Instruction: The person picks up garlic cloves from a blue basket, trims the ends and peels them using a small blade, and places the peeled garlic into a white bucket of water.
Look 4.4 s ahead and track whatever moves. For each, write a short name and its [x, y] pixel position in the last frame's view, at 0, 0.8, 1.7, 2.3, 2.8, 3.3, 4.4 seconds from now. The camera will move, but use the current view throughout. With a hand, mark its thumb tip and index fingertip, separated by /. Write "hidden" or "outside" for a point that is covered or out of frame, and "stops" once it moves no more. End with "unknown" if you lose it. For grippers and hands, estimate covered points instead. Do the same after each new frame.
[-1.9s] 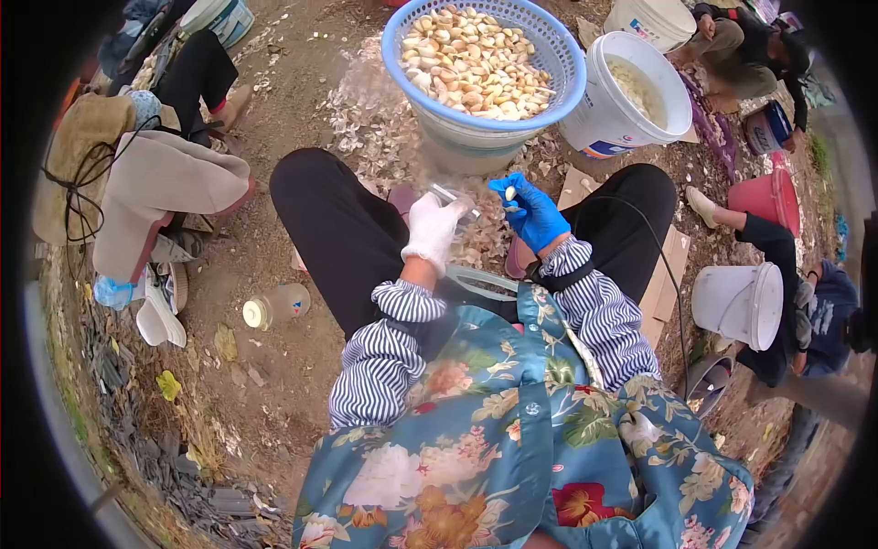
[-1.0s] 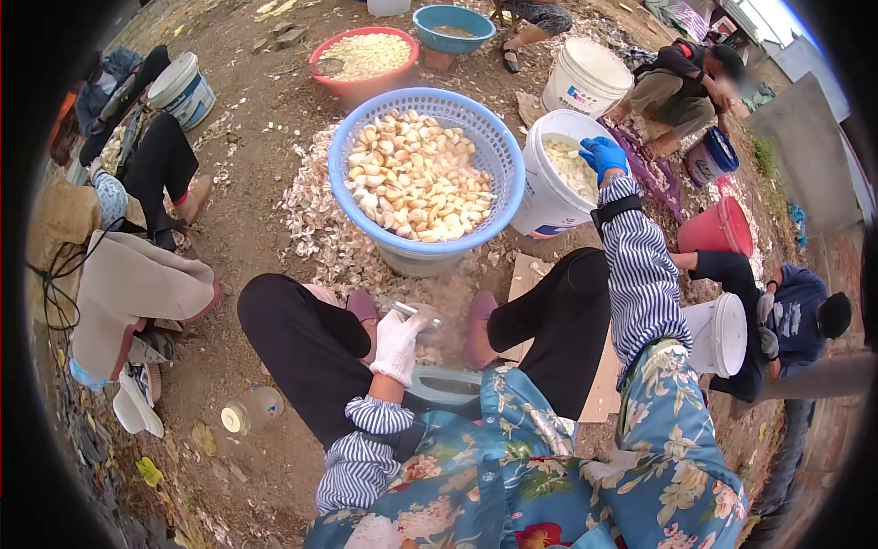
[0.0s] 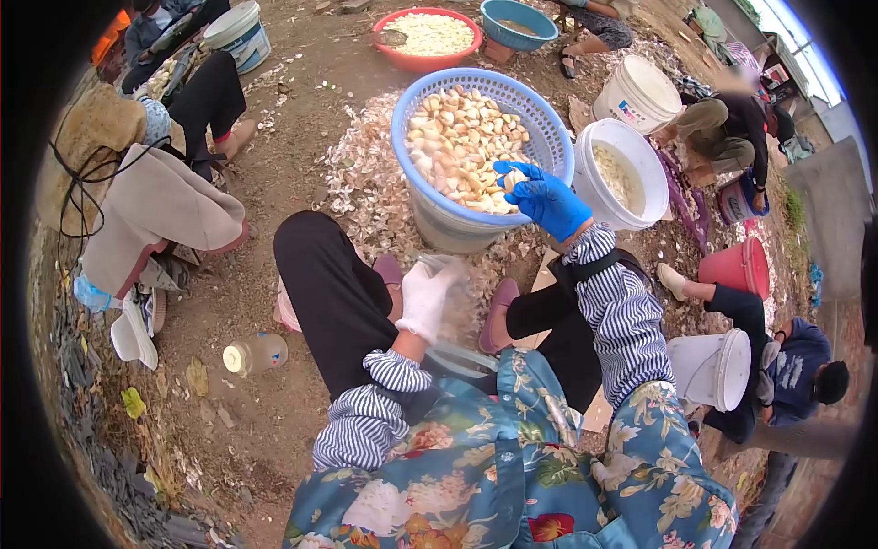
small metal peeling blade: [434, 268] [459, 283] [444, 277] [445, 277] [445, 277] [459, 282] [455, 283]
garlic clove: [513, 180] [481, 273] [480, 281] [472, 282] [473, 290] [489, 284] [478, 285]
left hand: [458, 267]/[455, 260] [473, 288]/[476, 271] [457, 275]/[456, 263] [449, 270]/[449, 266] [452, 271]/[453, 268] [465, 277]/[461, 268] [465, 279]/[464, 269]
right hand: [522, 179]/[502, 166] [492, 265]/[480, 264] [492, 273]/[474, 267] [486, 284]/[474, 279] [483, 284]/[473, 283] [496, 271]/[486, 271] [484, 275]/[474, 274]

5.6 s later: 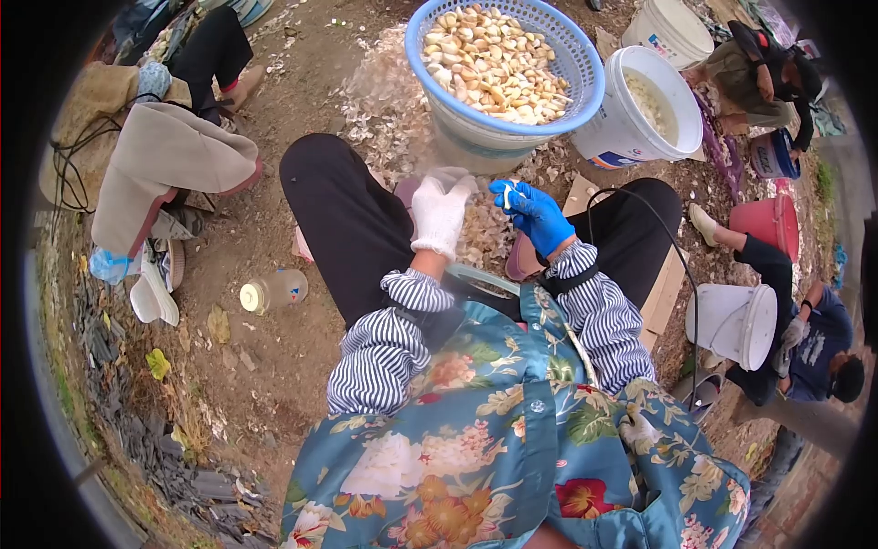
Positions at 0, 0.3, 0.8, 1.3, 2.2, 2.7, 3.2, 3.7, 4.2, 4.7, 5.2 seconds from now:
small metal peeling blade: [454, 183] [467, 188] [467, 192] [464, 198] [475, 191] [464, 180] [474, 178] [467, 178] [472, 183] [459, 189] [461, 191]
garlic clove: [506, 196] [503, 198] [500, 201] [497, 203] [660, 103] hidden hidden hidden hidden hidden hidden
garlic clove: hidden hidden hidden hidden hidden [551, 162] [516, 184] [509, 185] [512, 182] [499, 191] [497, 193]
left hand: [468, 181]/[464, 174] [481, 184]/[478, 173] [479, 188]/[480, 181] [473, 188]/[476, 181] [491, 196]/[489, 194] [486, 178]/[484, 173] [492, 184]/[493, 168] [489, 183]/[489, 169] [495, 188]/[495, 173] [466, 180]/[469, 172] [472, 185]/[475, 175]
right hand: [511, 193]/[498, 185] [510, 197]/[502, 187] [506, 199]/[501, 188] [510, 189]/[496, 190] [673, 101]/[666, 94] [569, 151]/[540, 137] [525, 183]/[514, 161] [519, 180]/[510, 161] [521, 188]/[512, 159] [507, 199]/[501, 161] [508, 194]/[493, 178]

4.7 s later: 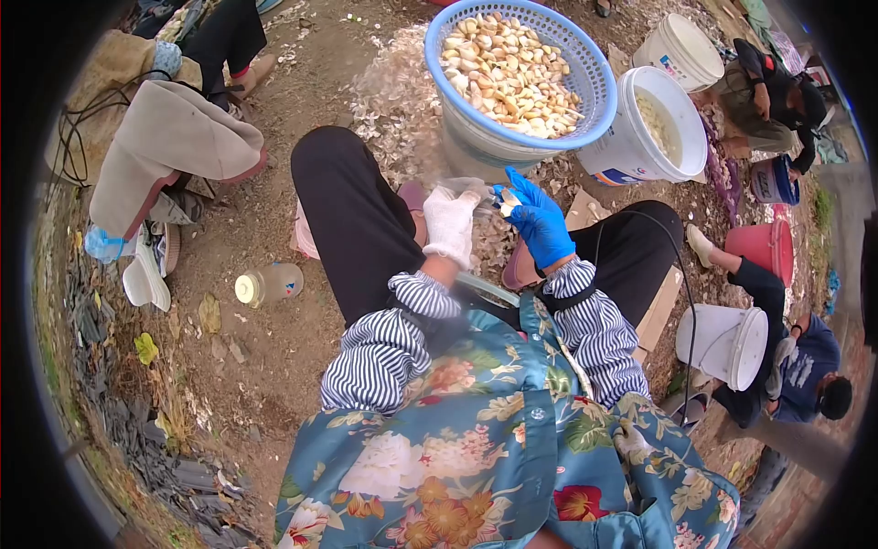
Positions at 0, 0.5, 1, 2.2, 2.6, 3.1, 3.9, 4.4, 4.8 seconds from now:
small metal peeling blade: [468, 196] [470, 199] [454, 191] [470, 200] [460, 196] [476, 199] [469, 193] [473, 184] [490, 196]
garlic clove: [508, 202] [504, 204] [512, 201] [500, 208] [533, 200] [647, 144] hidden hidden hidden
garlic clove: hidden hidden hidden hidden hidden hidden [519, 88] [528, 192] [516, 194]
left hand: [476, 188]/[479, 180] [482, 194]/[485, 185] [449, 186]/[451, 178] [475, 192]/[479, 187] [474, 194]/[476, 189] [495, 199]/[492, 197] [487, 193]/[485, 190] [495, 188]/[494, 170] [505, 201]/[507, 184]
right hand: [516, 210]/[512, 173] [517, 206]/[502, 188] [516, 209]/[508, 184] [503, 215]/[499, 193] [549, 188]/[527, 178] [660, 140]/[658, 124] [516, 96]/[516, 81] [528, 200]/[528, 186] [515, 201]/[516, 193]

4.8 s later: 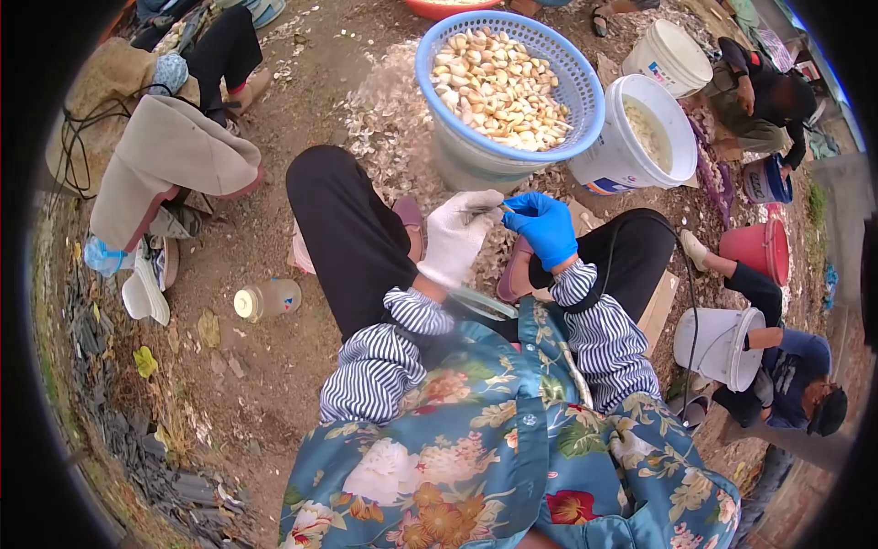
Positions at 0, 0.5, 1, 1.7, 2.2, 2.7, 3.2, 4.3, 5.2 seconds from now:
small metal peeling blade: [480, 210] [473, 212] [503, 231] [474, 215] [468, 211] [476, 217] [477, 212] [474, 224] [467, 214]
garlic clove: [506, 207] [500, 211] [502, 217] [505, 225] [501, 224] [503, 213] [498, 219] [510, 216] hidden
left hand: [495, 214]/[497, 198] [492, 213]/[494, 200] [521, 248]/[529, 242] [484, 209]/[487, 203] [475, 209]/[480, 201] [486, 216]/[488, 215] [492, 223]/[489, 223] [468, 204]/[473, 205] [475, 209]/[478, 208]
right hand: [505, 214]/[506, 206] [510, 207]/[497, 200] [510, 208]/[495, 204] [514, 215]/[498, 217] [510, 219]/[500, 211] [510, 221]/[506, 202] [504, 223]/[499, 209] [518, 213]/[500, 204] [629, 103]/[632, 91]

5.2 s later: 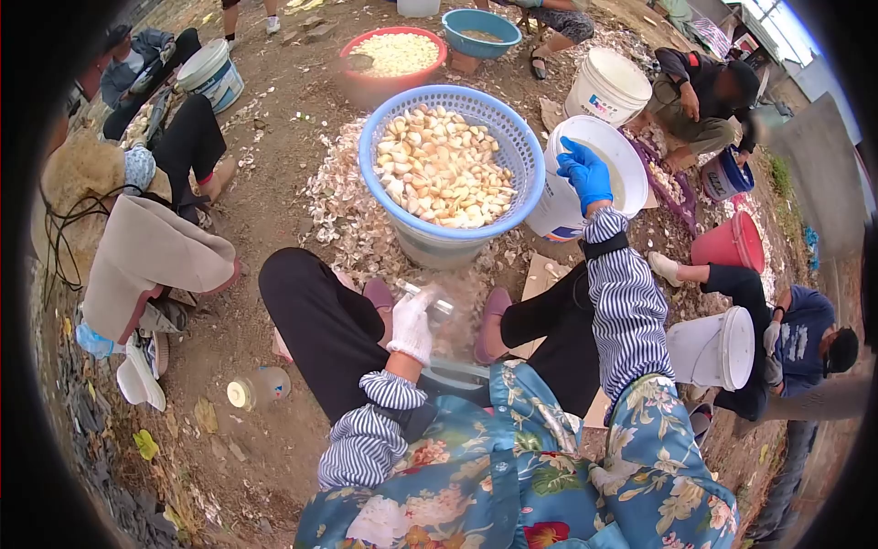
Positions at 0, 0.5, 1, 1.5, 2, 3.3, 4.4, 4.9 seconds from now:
small metal peeling blade: [427, 296] [422, 296] [424, 294] [417, 281] stops
garlic clove: hidden hidden [469, 185] [466, 269] [450, 278] [458, 285] [440, 296] [459, 288]
left hand: [432, 290]/[436, 289] [426, 286]/[430, 286] [425, 283]/[428, 282] [421, 280]/[420, 267] [427, 282]/[426, 273] [432, 285]/[430, 275] [425, 278]/[422, 271] [432, 285]/[431, 275]
right hand: [562, 157]/[564, 143] [468, 204]/[459, 199] [479, 182]/[469, 173] [478, 271]/[463, 257] [462, 283]/[452, 270] [462, 280]/[452, 273] [441, 309]/[433, 289] [466, 289]/[457, 275]

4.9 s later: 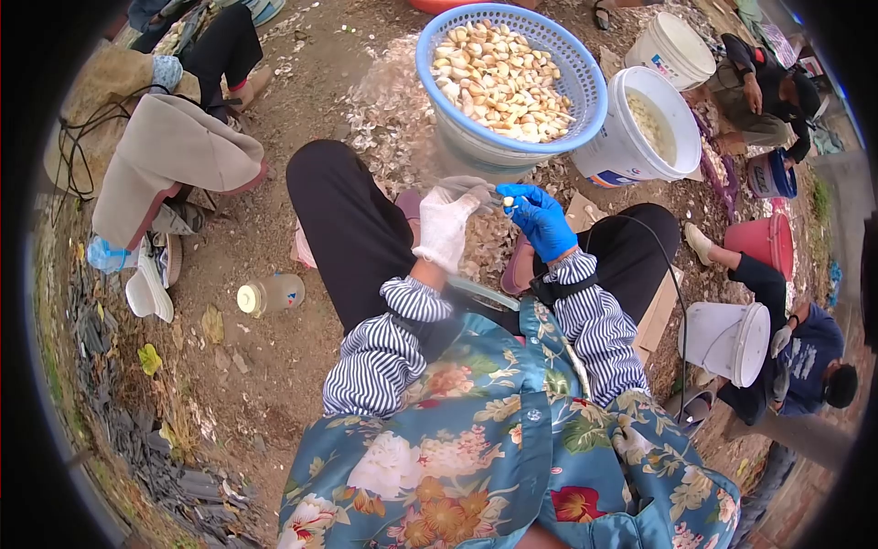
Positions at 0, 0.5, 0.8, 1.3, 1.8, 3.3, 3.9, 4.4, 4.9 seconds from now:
small metal peeling blade: [466, 192] [469, 202] [467, 195] [444, 197] [469, 198] [457, 200] [468, 209] [464, 201] [466, 200]
left hand: [481, 191]/[481, 181] [482, 197]/[482, 189] [479, 195]/[478, 189] [453, 189]/[453, 184] [474, 191]/[473, 183] [450, 197]/[451, 190] [478, 199]/[480, 194] [488, 207]/[485, 204] [485, 204]/[487, 205]

